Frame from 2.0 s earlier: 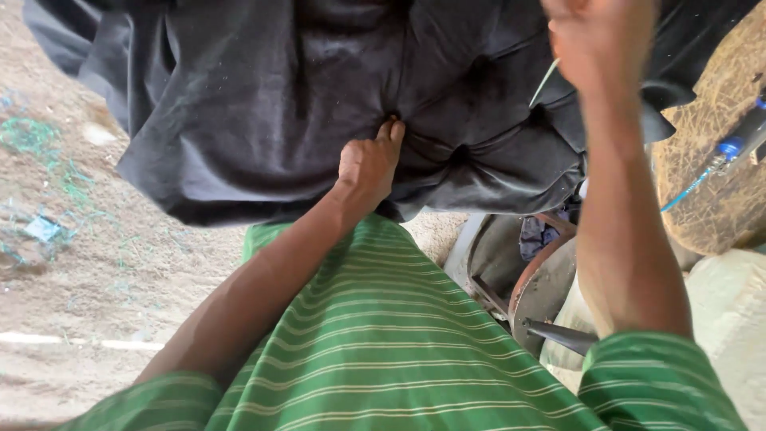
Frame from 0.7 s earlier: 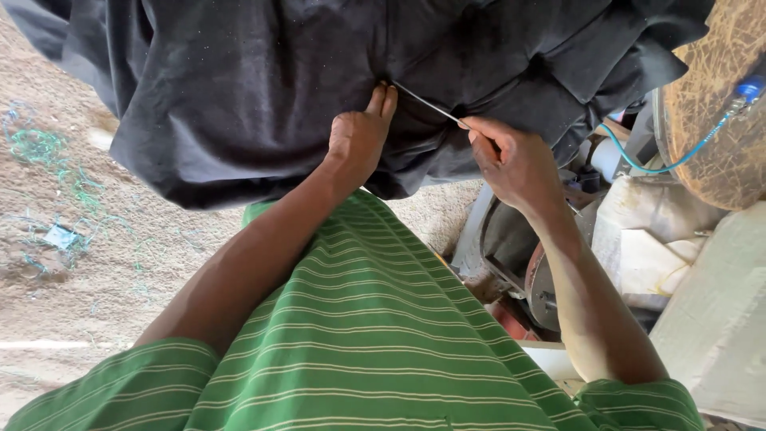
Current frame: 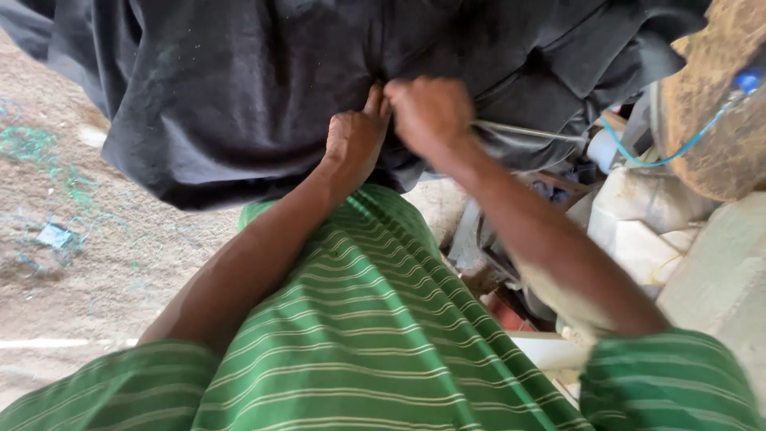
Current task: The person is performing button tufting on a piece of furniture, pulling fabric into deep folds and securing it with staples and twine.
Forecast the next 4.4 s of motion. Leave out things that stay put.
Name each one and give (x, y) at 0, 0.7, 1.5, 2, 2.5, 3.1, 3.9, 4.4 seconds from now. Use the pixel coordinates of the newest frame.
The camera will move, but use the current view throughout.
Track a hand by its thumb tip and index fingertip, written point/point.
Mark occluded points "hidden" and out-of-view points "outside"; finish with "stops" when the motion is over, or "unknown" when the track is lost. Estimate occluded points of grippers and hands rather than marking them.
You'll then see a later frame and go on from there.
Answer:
long metal upholstery needle: (497, 127) (489, 125) (479, 123) stops
length of orange twine: hidden hidden hidden hidden hidden (576, 159) (516, 195) (465, 225)
small black tufting button: hidden hidden outside hidden hidden hidden (614, 317) (714, 300)
left hand: (365, 131)/(387, 93) (368, 160)/(383, 101) (417, 130)/(421, 61) unknown
right hand: (405, 105)/(398, 108) (396, 87)/(401, 81) (654, 108)/(645, 96) outside (753, 76)/(743, 70) (477, 203)/(468, 195) (458, 254)/(454, 239) (564, 234)/(556, 219)

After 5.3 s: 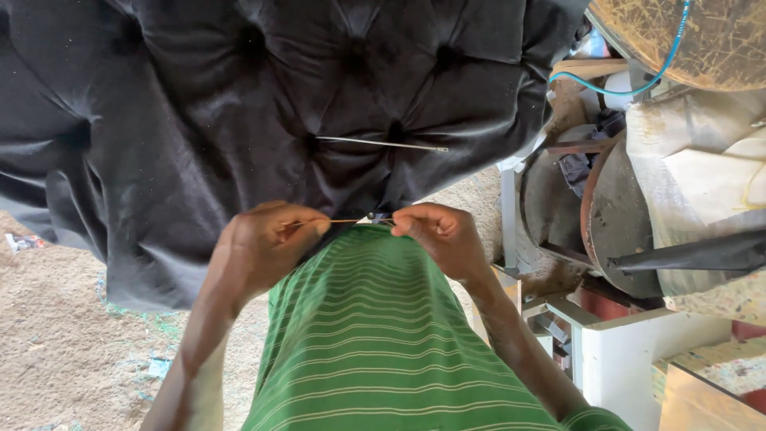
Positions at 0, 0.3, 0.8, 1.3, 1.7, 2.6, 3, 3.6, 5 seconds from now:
length of orange twine: (347, 221) (360, 203) (374, 212) (400, 197) (369, 228) (369, 250) (365, 244) (363, 234) (336, 224)
left hand: (327, 225)/(328, 218) (292, 206)/(294, 205) (305, 216)/(297, 209) (359, 238)/(360, 233) (328, 209)/(339, 203) (332, 225)/(340, 222) (312, 244)/(323, 232) (314, 233)/(322, 225) (312, 220)/(319, 215)
right hand: (399, 223)/(394, 215) (437, 201)/(432, 200) (466, 190)/(462, 193) (404, 223)/(390, 225) (396, 258)/(388, 264) (398, 266)/(386, 270) (407, 260)/(403, 269) (413, 252)/(414, 264) (416, 245)/(419, 224)

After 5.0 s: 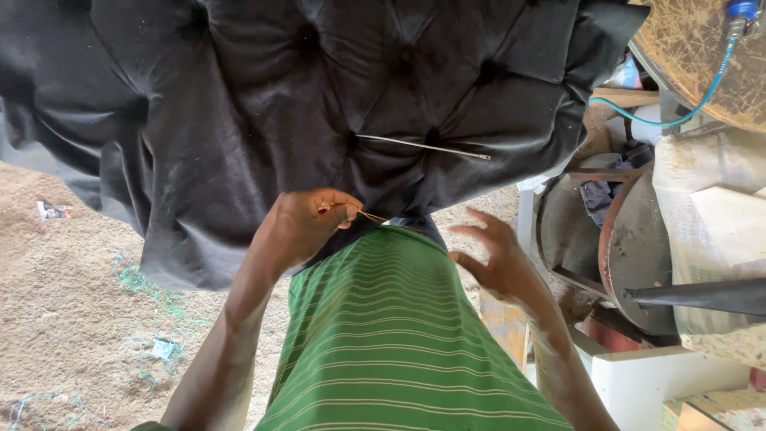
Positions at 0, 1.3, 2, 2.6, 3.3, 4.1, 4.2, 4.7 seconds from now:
length of orange twine: (376, 218) (470, 189) (469, 190) (469, 191) (469, 192) (463, 193) (464, 191) (457, 192)
left hand: (354, 212)/(359, 208) (401, 211)/(406, 198) (399, 215)/(404, 202) (396, 218)/(400, 203) (395, 219)/(399, 203) (396, 220)/(400, 205) (392, 220)/(398, 204) (373, 214)/(379, 198)
right hand: (449, 247)/(452, 228) (504, 160)/(497, 159) (500, 160)/(495, 158) (501, 161)/(494, 159) (499, 165)/(493, 164) (477, 159)/(476, 148) (479, 156)/(475, 150) (469, 147)/(465, 152)

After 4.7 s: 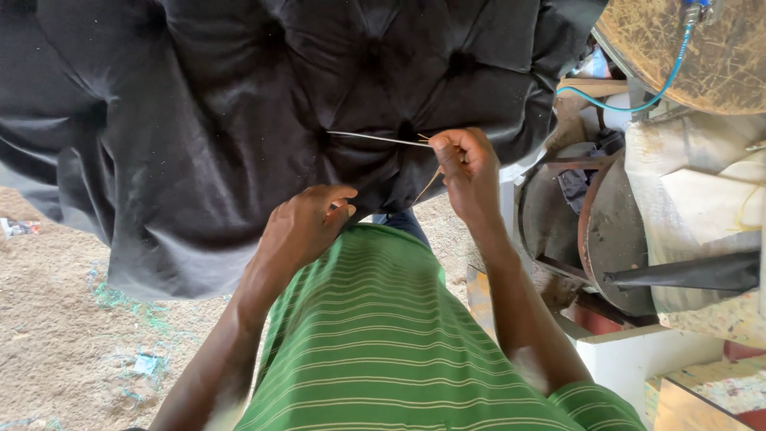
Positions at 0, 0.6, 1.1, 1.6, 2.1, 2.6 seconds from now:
long metal upholstery needle: (383, 139) (344, 140) (336, 130) hidden hidden hidden
length of orange twine: (429, 183) (355, 146) (331, 115) (348, 140) (336, 151) (343, 169)
left hand: (346, 210)/(352, 194) (324, 150)/(322, 133) (332, 136)/(323, 135) (339, 137)/(337, 134) (325, 141)/(323, 140) (335, 151)/(327, 148)
right hand: (437, 138)/(435, 144) (362, 139)/(367, 138) (337, 105)/(337, 105) (389, 76)/(377, 76) (411, 220)/(412, 199) (388, 215)/(384, 210)

